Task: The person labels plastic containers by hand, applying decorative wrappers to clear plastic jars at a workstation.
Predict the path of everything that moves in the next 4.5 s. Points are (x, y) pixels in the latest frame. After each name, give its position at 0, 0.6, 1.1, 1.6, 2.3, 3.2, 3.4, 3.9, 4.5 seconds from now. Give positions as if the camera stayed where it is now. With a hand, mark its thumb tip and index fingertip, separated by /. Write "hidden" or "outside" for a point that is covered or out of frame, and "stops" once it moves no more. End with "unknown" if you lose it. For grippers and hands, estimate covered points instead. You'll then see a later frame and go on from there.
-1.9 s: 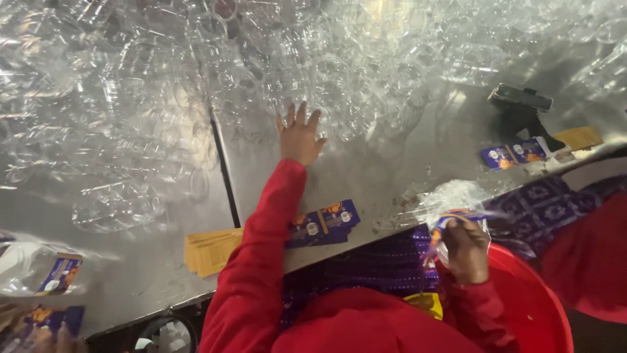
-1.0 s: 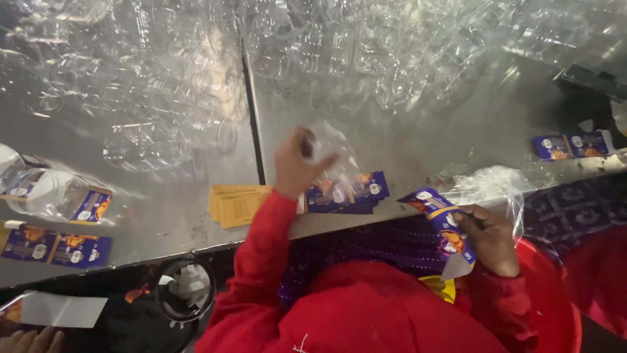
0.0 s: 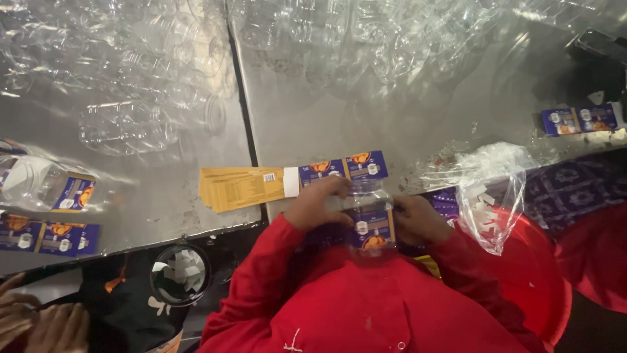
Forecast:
clear plastic jar: (370, 224) (353, 150) (366, 189) (359, 163) hidden hidden hidden hidden hidden
purple and yellow label: (374, 228) (358, 163) (376, 191) (366, 160) hidden hidden hidden hidden hidden
purple and yellow label: hidden hidden hidden hidden (366, 182) (380, 214) (372, 223) (374, 222) (331, 183)
left hand: (350, 222)/(344, 196) (323, 178)/(319, 165) (359, 207)/(347, 197) (357, 195)/(335, 184) (413, 271)/(423, 264) (381, 206)/(378, 191) (376, 203)/(386, 185) (376, 204)/(389, 183) (312, 154)/(304, 153)
right hand: (386, 210)/(381, 199) (389, 207)/(387, 184) (393, 195)/(399, 187) (378, 204)/(358, 194) (402, 177)/(392, 182) (408, 187)/(410, 172) (391, 194)/(389, 179) (395, 193)/(394, 185) (362, 239)/(355, 231)

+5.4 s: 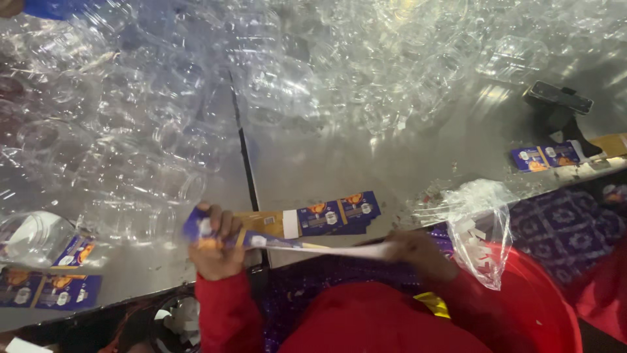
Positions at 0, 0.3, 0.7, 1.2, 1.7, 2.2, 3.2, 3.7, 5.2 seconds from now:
purple and yellow label: (284, 244) (363, 264) (357, 266) (359, 266) (357, 270) (357, 252) (464, 242) (524, 181) (369, 246)
clear plastic jar: hidden hidden (300, 208) (300, 208) (300, 208) (300, 208) (308, 221) (324, 246) (359, 264)
left hand: (209, 226)/(210, 209) (336, 259)/(342, 250) (362, 244)/(366, 233) (361, 249)/(372, 235) (362, 249)/(368, 236) (351, 252)/(353, 234) (308, 224)/(289, 187) (330, 245)/(314, 217) (334, 240)/(341, 232)
right hand: (389, 253)/(386, 252) (381, 242)/(379, 252) (372, 238)/(370, 233) (376, 234)/(375, 231) (371, 244)/(371, 235) (482, 216)/(480, 211) (484, 211)/(483, 203) (517, 190)/(514, 183) (383, 272)/(373, 228)

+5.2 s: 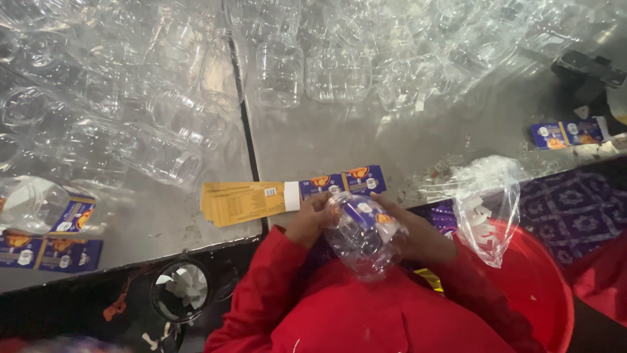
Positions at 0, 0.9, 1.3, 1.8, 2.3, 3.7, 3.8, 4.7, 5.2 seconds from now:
purple and yellow label: (372, 218) (378, 228) (392, 237) hidden hidden hidden hidden hidden hidden
clear plastic jar: (363, 236) (368, 223) (390, 227) hidden hidden hidden hidden hidden hidden
purple and yellow label: hidden hidden (299, 196) (313, 190) (358, 163) (375, 208) (349, 197) (373, 244) (362, 219)
left hand: (337, 209)/(345, 201) (356, 228)/(355, 218) (387, 239)/(383, 224) (346, 196)/(345, 192) (352, 160)/(355, 166) (363, 190)/(363, 187) (328, 169)/(325, 163) (379, 224)/(382, 212) (355, 219)/(358, 202)
right hand: (385, 245)/(379, 200) (395, 213)/(401, 211) (389, 250)/(392, 199) (423, 235)/(427, 215) (409, 237)/(405, 206) (377, 243)/(373, 237) (377, 255)/(376, 253) (387, 217)/(388, 209) (483, 194)/(485, 201)

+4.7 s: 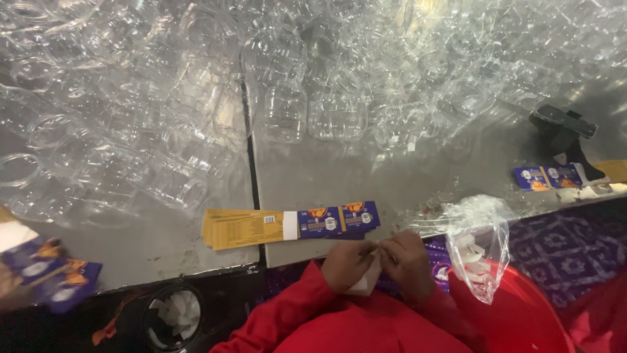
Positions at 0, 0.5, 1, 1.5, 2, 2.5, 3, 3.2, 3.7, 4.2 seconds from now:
purple and yellow label: (368, 275) (359, 251) (426, 272) (473, 239) (457, 238) (448, 235) (435, 258) (411, 268) (368, 282) (365, 260)
clear plastic jar: (285, 114) (285, 114) (285, 114) (285, 114) (321, 155) (315, 218) (330, 255) (346, 269) (350, 270) (351, 272)
left hand: (375, 257)/(378, 245) (352, 251)/(354, 234) (407, 264)/(421, 257) (312, 131)/(290, 103) (327, 178)/(306, 149) (318, 255)/(289, 214) (336, 257)/(319, 219) (360, 295)/(352, 241) (336, 283)/(342, 264) (339, 251)/(341, 236)
right hand: (382, 250)/(383, 242) (473, 231)/(475, 238) (427, 231)/(424, 227) (480, 233)/(470, 229) (461, 233)/(461, 227) (453, 231)/(448, 229) (445, 246)/(440, 240) (426, 265)/(417, 261) (385, 267)/(388, 264) (372, 291)/(372, 237)

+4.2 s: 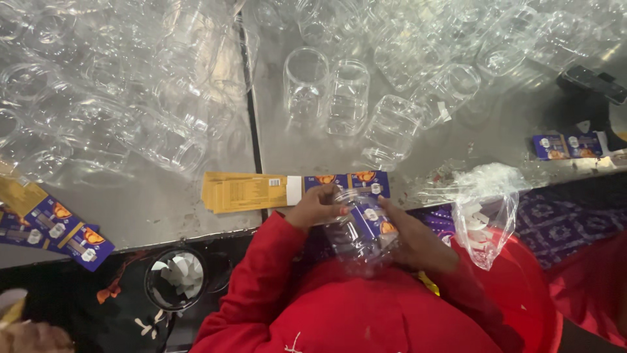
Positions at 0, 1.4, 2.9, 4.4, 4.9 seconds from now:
purple and yellow label: (374, 222) (408, 236) hidden hidden hidden
clear plastic jar: (361, 233) (406, 231) hidden hidden hidden
purple and yellow label: hidden (302, 189) (373, 228) (363, 226) (367, 228)
left hand: (346, 212)/(348, 197) (403, 243)/(410, 211) (422, 243)/(414, 232) (392, 224)/(403, 210) (388, 224)/(396, 210)
right hand: (380, 252)/(382, 199) (403, 243)/(409, 197) (433, 222)/(435, 206) (402, 222)/(402, 210) (408, 220)/(406, 211)

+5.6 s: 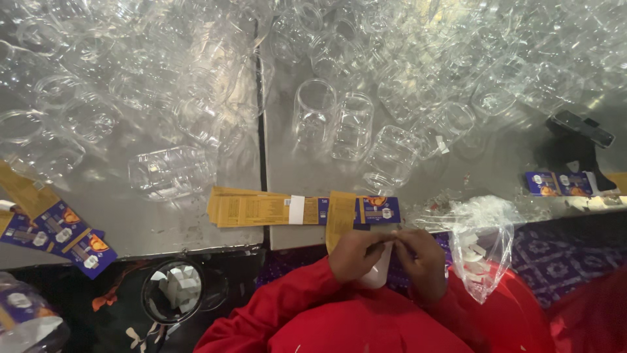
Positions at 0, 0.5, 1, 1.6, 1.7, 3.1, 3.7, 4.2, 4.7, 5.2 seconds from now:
purple and yellow label: (364, 250) (371, 246) (340, 230) (374, 265) (372, 267) (438, 275) (470, 256) (413, 278) (368, 272) (375, 239)
clear plastic jar: (391, 158) (391, 158) (391, 158) (391, 158) (391, 158) (391, 158) (375, 224) (363, 253) (363, 258) (367, 257)
left hand: (384, 247)/(394, 234) (375, 238)/(374, 229) (282, 185)/(289, 176) (379, 251)/(386, 240) (376, 249)/(385, 240) (399, 218)/(404, 196) (379, 194)/(380, 162) (360, 269)/(361, 251) (346, 271)/(342, 259) (350, 230)/(353, 218)
right hand: (398, 244)/(397, 234) (443, 225)/(441, 228) (408, 253)/(403, 254) (393, 245)/(393, 234) (388, 246)/(387, 235) (436, 250)/(426, 249) (481, 236)/(479, 230) (424, 273)/(418, 273) (386, 257)/(385, 251) (380, 276)/(381, 234)

